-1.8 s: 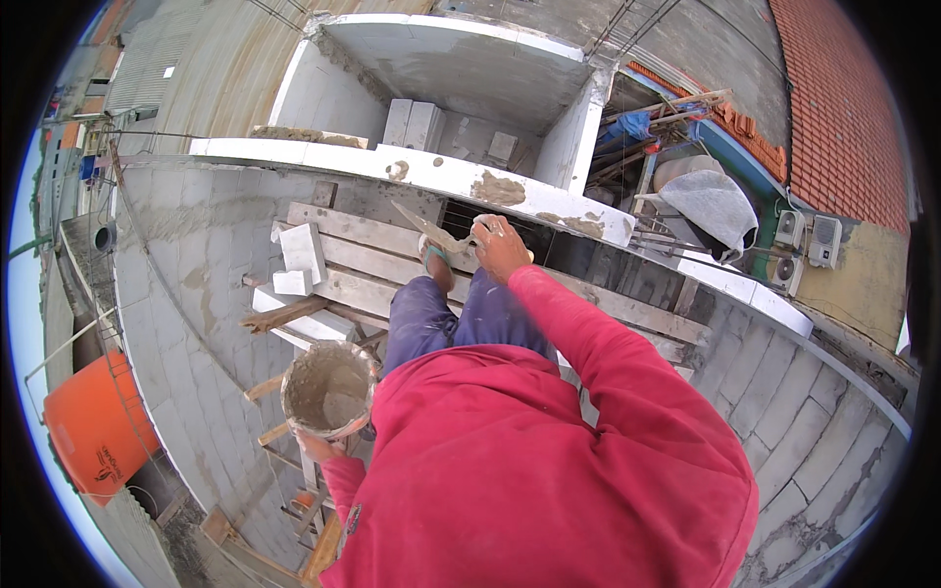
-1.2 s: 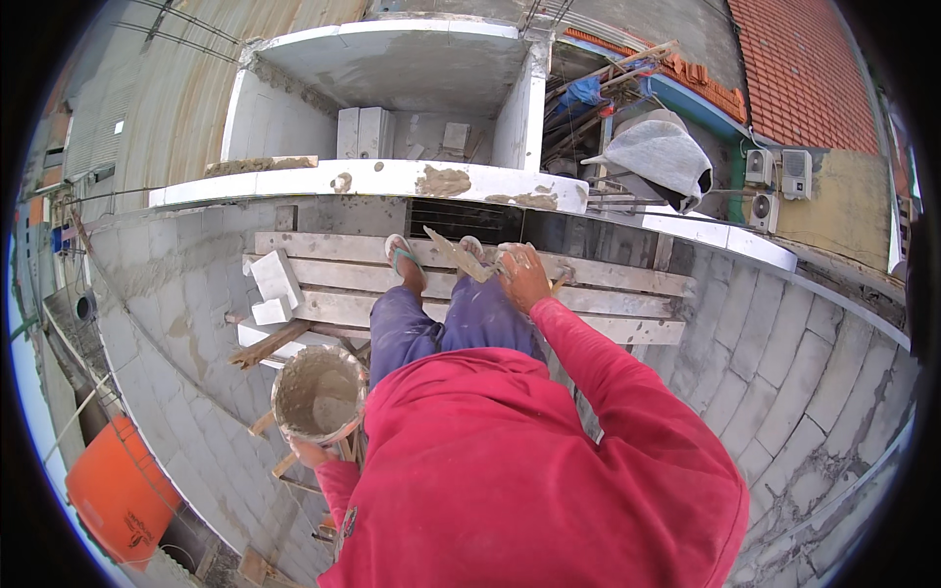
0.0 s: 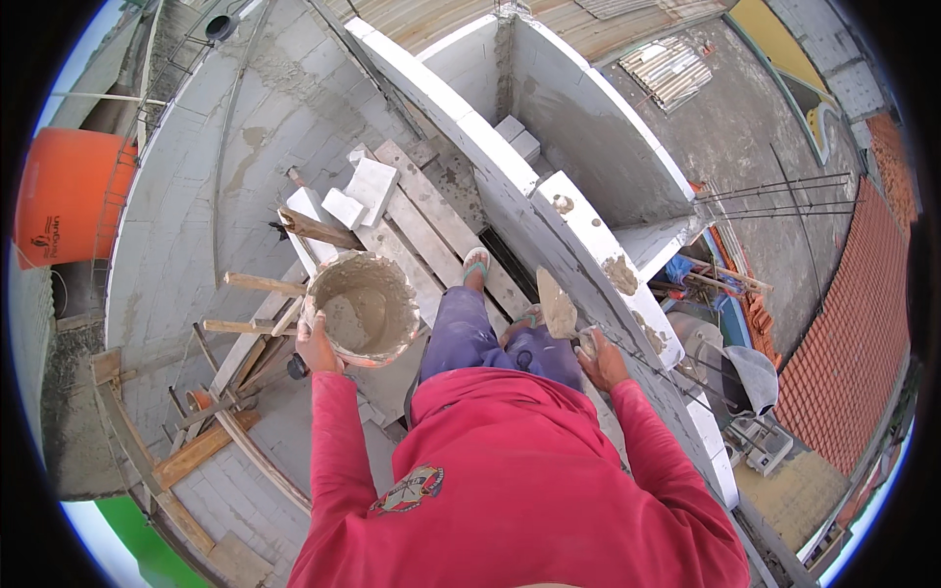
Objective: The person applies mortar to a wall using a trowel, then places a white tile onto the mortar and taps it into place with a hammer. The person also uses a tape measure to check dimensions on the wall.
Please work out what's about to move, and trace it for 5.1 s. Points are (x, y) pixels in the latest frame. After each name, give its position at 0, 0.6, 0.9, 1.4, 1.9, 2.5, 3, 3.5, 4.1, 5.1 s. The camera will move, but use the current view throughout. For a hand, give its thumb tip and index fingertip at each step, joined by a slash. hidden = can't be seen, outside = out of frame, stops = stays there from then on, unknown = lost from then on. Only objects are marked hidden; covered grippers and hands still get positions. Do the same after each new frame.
orange mortar bucket: (362, 310) (343, 241) (347, 241) (372, 250) (374, 265) (365, 240) (350, 215) (327, 188) (361, 143) (378, 160)
pointed mortar trowel: (563, 315) (392, 236) (395, 247) (424, 252) (438, 257) (429, 252) (500, 210) (492, 152) (426, 188) (523, 204)
left hand: (319, 315)/(313, 302) (323, 252)/(321, 243) (327, 249)/(323, 240) (348, 259)/(341, 247) (368, 272)/(361, 261) (325, 252)/(319, 238) (309, 220)/(309, 212) (291, 190)/(293, 184) (347, 150)/(346, 146) (345, 150)/(347, 145)
right hand: (578, 352)/(586, 332) (421, 252)/(416, 231) (433, 261)/(436, 246) (461, 274)/(466, 250) (467, 279)/(475, 256) (465, 286)/(480, 267) (501, 242)/(515, 246) (486, 182)/(502, 175) (434, 221)/(453, 213) (501, 226)/(519, 231)

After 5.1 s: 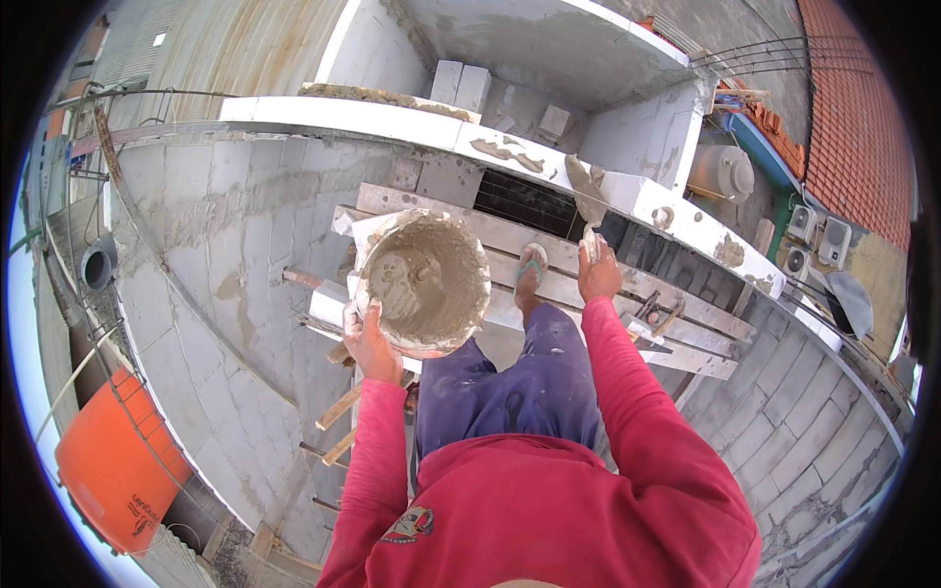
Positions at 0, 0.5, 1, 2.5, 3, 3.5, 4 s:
orange mortar bucket: (421, 282) (340, 277) (335, 262) (329, 282) (339, 265) (377, 262) (408, 249)
pointed mortar trowel: (588, 203) (442, 144) (480, 177) (415, 130) (483, 181) (460, 245) (479, 229)
left hand: (375, 302)/(369, 291) (306, 306)/(301, 295) (318, 287)/(313, 282) (299, 310)/(296, 303) (302, 295)/(298, 286) (370, 289)/(365, 278) (366, 269)/(360, 256)
right hand: (582, 244)/(599, 234) (463, 181)/(472, 161) (493, 225)/(503, 200) (435, 163)/(446, 145) (481, 216)/(496, 211) (483, 284)/(492, 262) (518, 263)/(528, 248)

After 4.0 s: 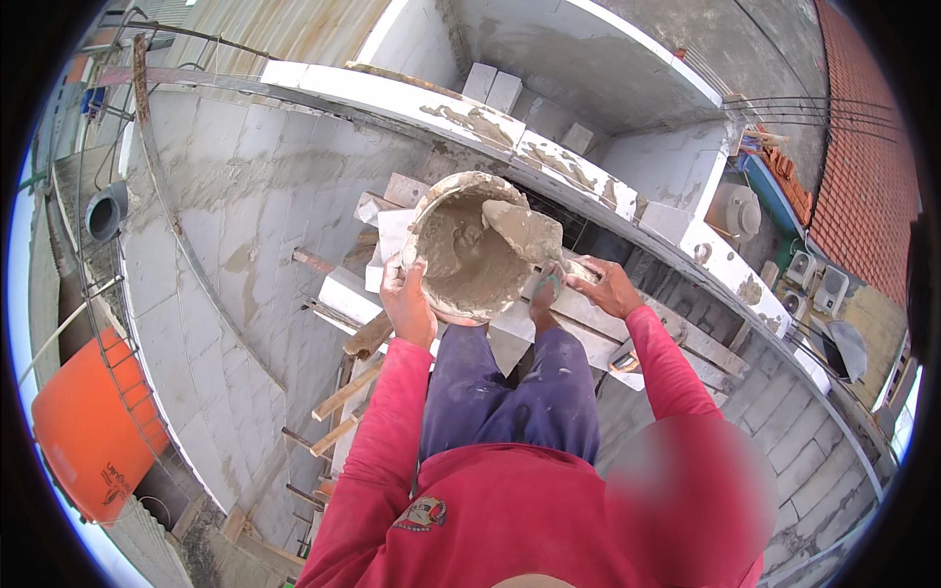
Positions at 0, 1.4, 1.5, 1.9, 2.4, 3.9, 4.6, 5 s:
orange mortar bucket: (468, 247) (467, 249) (488, 255) (483, 254) (434, 254) (468, 264) (472, 250) (458, 234)
pointed mortar trowel: (532, 238) (482, 274) (495, 273) (627, 246) (566, 170) (615, 260) (526, 280) (467, 271)
left hand: (421, 261)/(415, 246) (439, 267)/(438, 255) (441, 260)/(438, 245) (428, 262)/(424, 246) (386, 268)/(382, 258) (420, 271)/(416, 259) (448, 268)/(445, 252) (434, 248)/(434, 237)
right hand: (569, 277)/(574, 264) (510, 301)/(514, 279) (533, 306)/(537, 284) (629, 284)/(635, 276) (570, 208)/(583, 194) (597, 294)/(608, 290) (540, 326)/(550, 313) (492, 299)/(501, 283)

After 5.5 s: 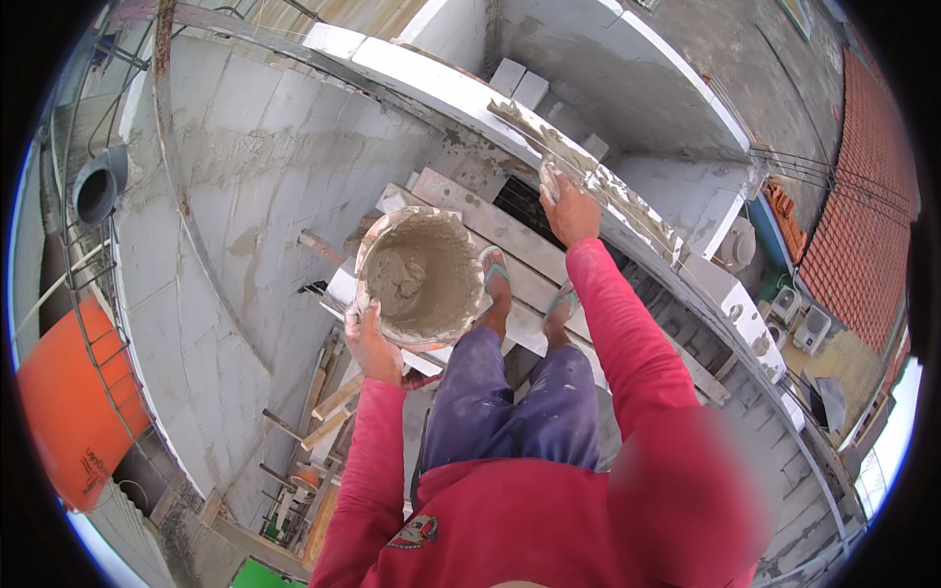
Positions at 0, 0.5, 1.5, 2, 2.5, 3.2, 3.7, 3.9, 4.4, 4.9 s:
orange mortar bucket: (419, 276) (414, 286) (555, 301) (487, 265) (437, 252) (452, 271) (467, 280) (469, 282) (478, 291) (551, 301)
pointed mortar trowel: (535, 141) (551, 150) (548, 328) (641, 297) (652, 281) (662, 274) (656, 315) (666, 285) (665, 317) (600, 322)
left hand: (371, 305)/(366, 293) (371, 315)/(367, 306) (521, 337)/(522, 318) (430, 271)/(430, 238) (371, 257)/(376, 220) (395, 268)/(401, 234) (412, 279)/(416, 248) (416, 281)/(422, 245) (432, 291)/(434, 266) (550, 329)/(551, 311)
right hand: (545, 189)/(558, 168) (566, 188)/(578, 167) (580, 373)/(591, 330) (628, 338)/(638, 327) (639, 313)/(651, 313) (654, 301)/(657, 306) (651, 343)/(653, 342) (660, 312)/(666, 315) (660, 345)/(654, 350) (608, 358)/(623, 342)

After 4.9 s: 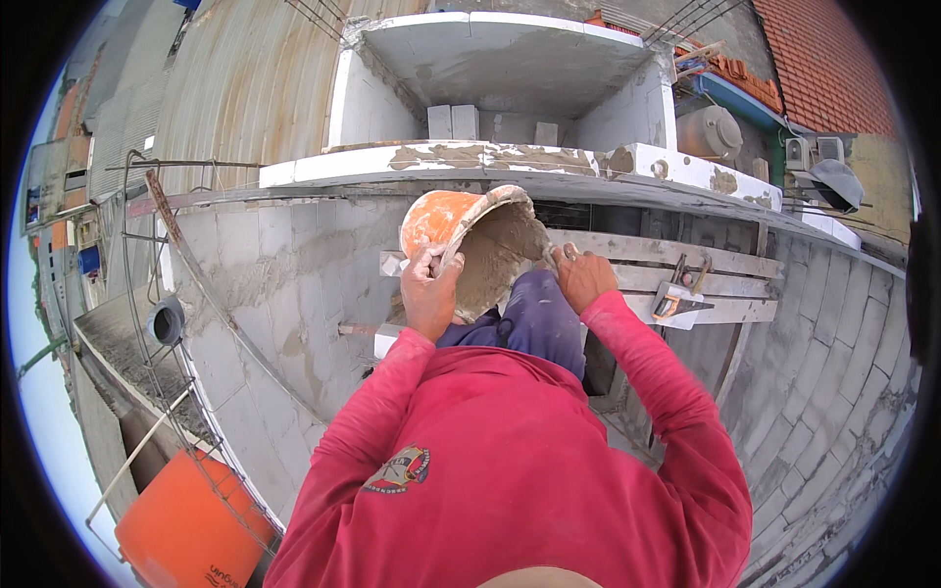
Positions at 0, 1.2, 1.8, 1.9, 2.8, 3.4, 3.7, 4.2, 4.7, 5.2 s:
orange mortar bucket: (473, 250) (414, 269) (440, 271) (442, 272) (526, 276) (504, 278) (511, 290) stops
pointed mortar trowel: (532, 247) (620, 219) (619, 226) (618, 222) (556, 253) (511, 273) (515, 273) (515, 274) (516, 294) (516, 294)
long thin wooden strip: hidden hidden hidden hidden (455, 372) (455, 372) (455, 372) (449, 368) (476, 395) (515, 390)
left hand: (457, 260)/(455, 250) (363, 278)/(360, 268) (388, 288)/(386, 277) (389, 287)/(387, 277) (512, 296)/(498, 294) (511, 300)/(511, 301) (510, 347)/(510, 362) (520, 364)/(522, 366) (550, 375)/(553, 373) (610, 353)/(614, 349)
right hand: (558, 270)/(563, 251) (632, 246)/(629, 256) (633, 252)/(641, 248) (632, 248)/(642, 244) (593, 258)/(586, 241) (544, 252)/(533, 246) (549, 245)/(538, 237) (546, 242)/(536, 232) (539, 251)/(523, 247) (530, 277)/(515, 271)

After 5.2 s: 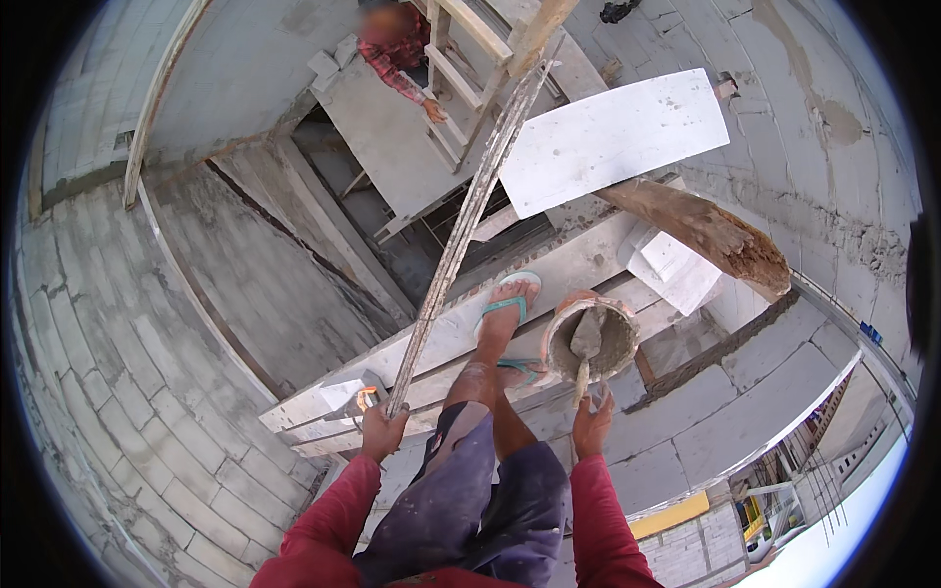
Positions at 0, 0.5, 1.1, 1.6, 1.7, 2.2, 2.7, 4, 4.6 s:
long thin wooden strip: (473, 210) (457, 152) (480, 182) (476, 165) (481, 161) (480, 137) (480, 137) (480, 137) hidden
large white block: (615, 137) (615, 137) (615, 137) (615, 137) (615, 137) (602, 141) (604, 138) (559, 218) (655, 535)
left hand: (405, 403)/(402, 401) (458, 271)/(453, 275) (489, 266)/(482, 267) (490, 271)/(476, 265) (492, 271)/(478, 265) (510, 202)/(492, 203) (527, 181)/(512, 189) (415, 363)/(471, 366) (517, 528)/(588, 452)
right hand: (586, 397)/(604, 382) (586, 376)/(599, 360) (581, 357)/(592, 342) (572, 319)/(580, 304) (570, 305)/(578, 290) (572, 194)/(576, 203) (580, 169)/(575, 183) (587, 243)/(593, 246) outside

